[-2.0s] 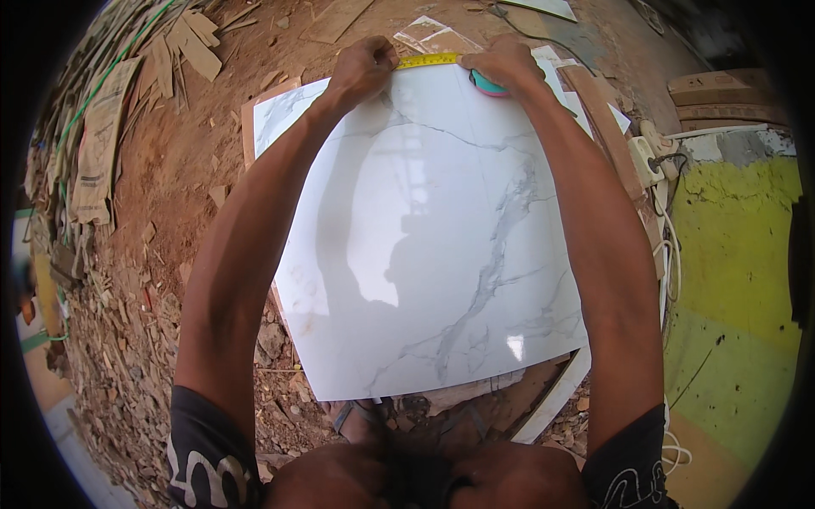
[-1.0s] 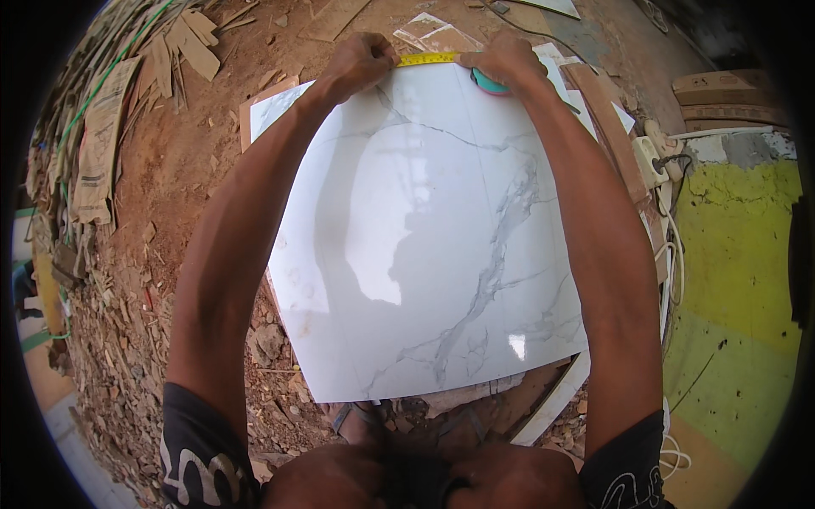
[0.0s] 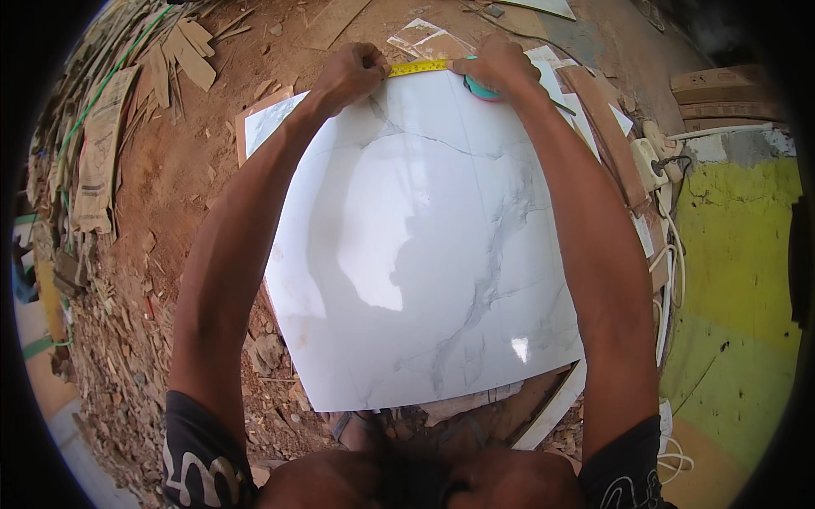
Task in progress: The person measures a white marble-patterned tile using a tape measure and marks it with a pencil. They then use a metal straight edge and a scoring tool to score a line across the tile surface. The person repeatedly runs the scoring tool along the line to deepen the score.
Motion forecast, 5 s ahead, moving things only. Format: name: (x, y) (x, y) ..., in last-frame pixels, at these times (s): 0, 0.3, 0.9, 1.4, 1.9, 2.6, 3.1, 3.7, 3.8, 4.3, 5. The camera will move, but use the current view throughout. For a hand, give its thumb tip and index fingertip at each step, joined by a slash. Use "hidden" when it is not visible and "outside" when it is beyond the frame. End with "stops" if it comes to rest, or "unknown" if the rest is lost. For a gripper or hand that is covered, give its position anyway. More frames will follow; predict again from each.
teal tape measure with yellow blade: (481, 87) (476, 92) (479, 90) (479, 90) (481, 91) (481, 89) (481, 89) (482, 90) (482, 90) (498, 145) (590, 388)
thin pencil-like scoring tool: (563, 108) (556, 111) (558, 110) (559, 110) (561, 107) (563, 108) (563, 108) (565, 111) (564, 110) (488, 84) hidden
left hand: (387, 69)/(382, 72) (380, 76)/(382, 77) (385, 71)/(380, 74) (386, 71)/(380, 75) (391, 72)/(380, 77) (391, 70)/(380, 76) (392, 72)/(381, 76) (394, 72)/(382, 73) (393, 73)/(381, 75) (402, 85)/(389, 90) outside/(425, 504)
right hand: (453, 71)/(483, 58) (453, 76)/(482, 64) (453, 74)/(482, 61) (454, 73)/(482, 63) (455, 74)/(483, 62) (453, 74)/(484, 59) (454, 74)/(484, 60) (455, 72)/(484, 60) (454, 73)/(483, 60) (453, 121)/(491, 136) (592, 368)/(593, 377)

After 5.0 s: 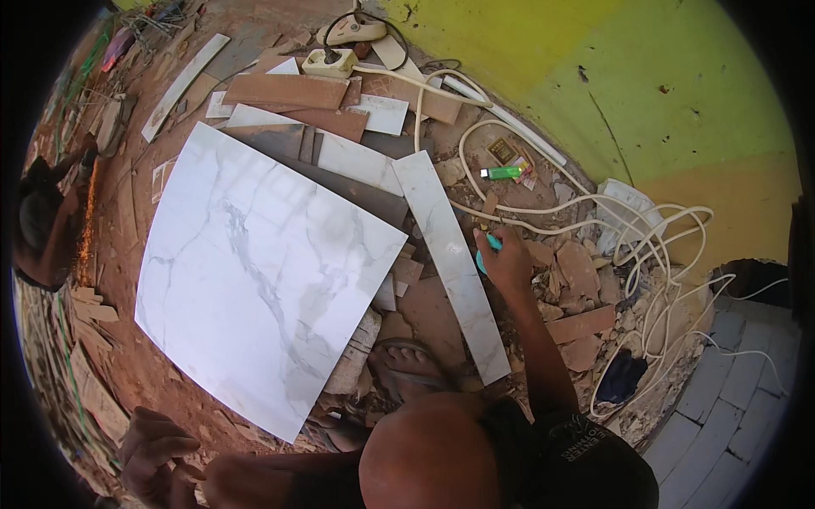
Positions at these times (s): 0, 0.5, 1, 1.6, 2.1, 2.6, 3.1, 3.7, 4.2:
long narrow white tile strip (straight edge): (450, 257) (445, 243) (419, 176) (232, 310) (228, 311) (229, 315) (229, 311) (225, 310) (235, 310)
thin pencil-like scoring tool: hidden hidden hidden (249, 297) (283, 318) (274, 322) (274, 320) (300, 326) (337, 347)
left hand: (195, 462)/(183, 438) (272, 428)/(264, 398) (236, 365)/(227, 345) (209, 274)/(175, 300) (193, 268)/(169, 290) (192, 269)/(169, 291) (195, 265)/(176, 283) (186, 264)/(157, 283) (155, 247)/(139, 250)
right hand: (475, 233)/(493, 237) (453, 309)/(481, 275) (451, 302)/(470, 258) (267, 355)/(250, 304) (296, 375)/(282, 326) (289, 376)/(276, 329) (287, 375)/(276, 328) (315, 386)/(302, 334) (345, 368)/(338, 357)

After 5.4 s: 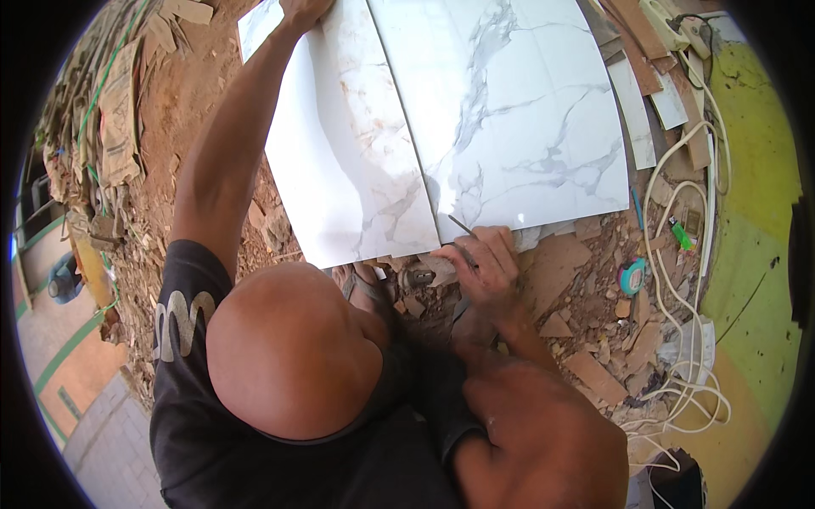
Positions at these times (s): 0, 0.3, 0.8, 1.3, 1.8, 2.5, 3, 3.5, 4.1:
long narrow white tile strip (straight edge): (376, 108) (378, 111) (383, 118) (391, 123) (391, 126) (375, 100) (369, 74) (370, 75) (378, 102)
left hand: outside outside outside outside outside outside outside outside (377, 85)/(314, 22)

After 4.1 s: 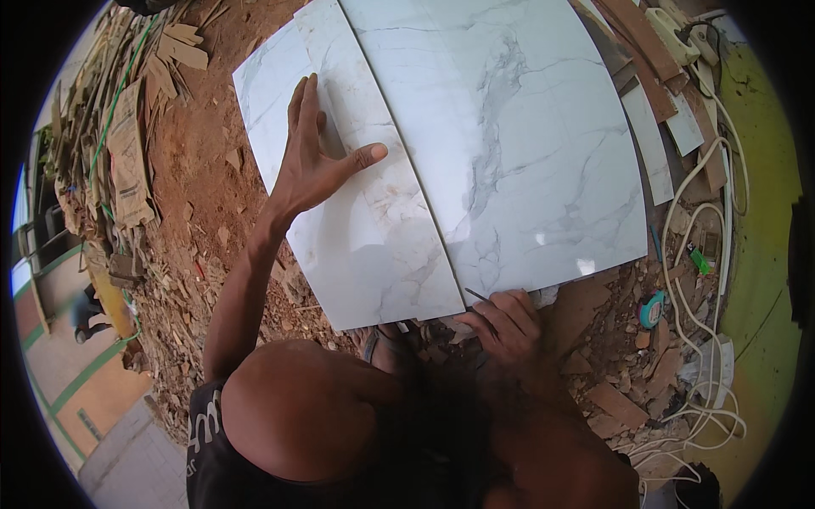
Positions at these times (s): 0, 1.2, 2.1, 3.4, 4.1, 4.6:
long narrow white tile strip (straight edge): (385, 172) hidden (378, 147) (379, 147) (388, 167) (400, 174)
thin pencil-like scoring tool: (480, 298) (499, 309) hidden hidden hidden (496, 314)
right hand: (464, 315)/(479, 305) (496, 313)/(491, 306) (466, 312)/(467, 284) (469, 309)/(467, 283) (482, 312)/(473, 295) (499, 321)/(492, 313)

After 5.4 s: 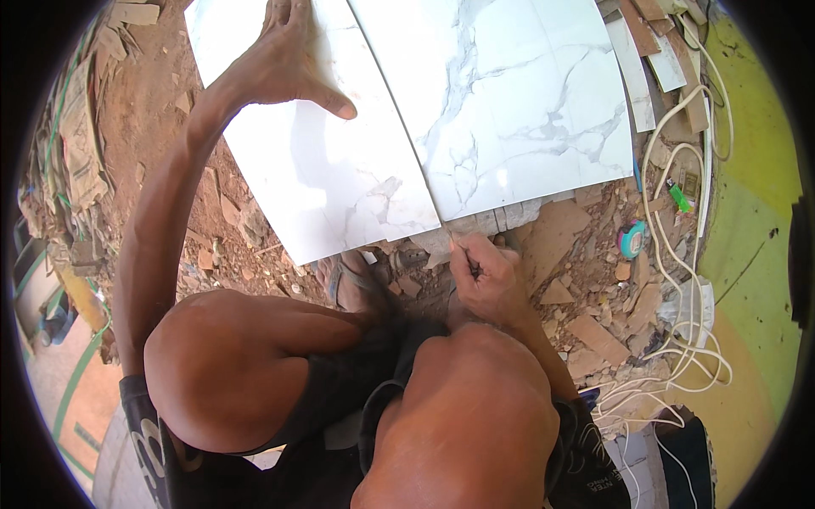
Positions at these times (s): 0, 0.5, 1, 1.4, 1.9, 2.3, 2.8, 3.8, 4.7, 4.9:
long narrow white tile strip (straight edge): (359, 87) (357, 89) (357, 92) (357, 91) (357, 90) hidden hidden (346, 89) (332, 54) (332, 55)
thin pencil-like scoring tool: (452, 238) (446, 235) (445, 233) (446, 235) (444, 234) (442, 228) (450, 239) (440, 227) stops

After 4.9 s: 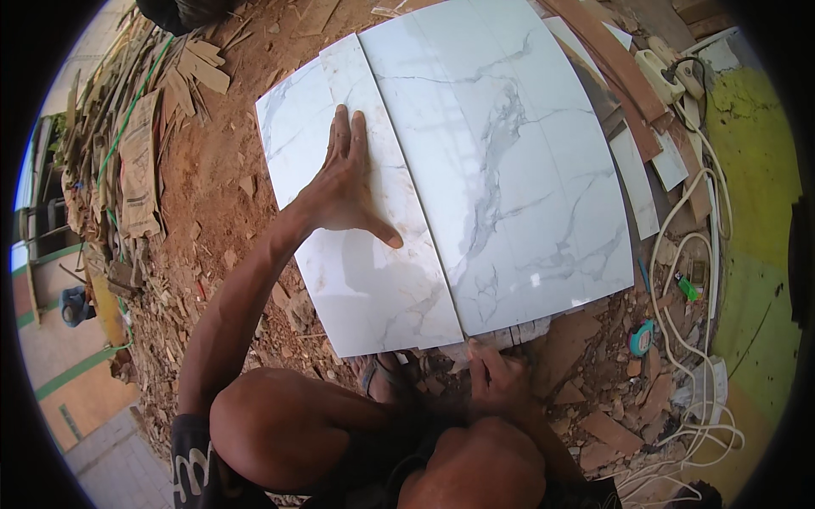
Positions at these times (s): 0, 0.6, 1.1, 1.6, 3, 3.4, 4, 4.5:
long narrow white tile strip (straight edge): (386, 182) (387, 182) (388, 181) (390, 181) (398, 209) stops

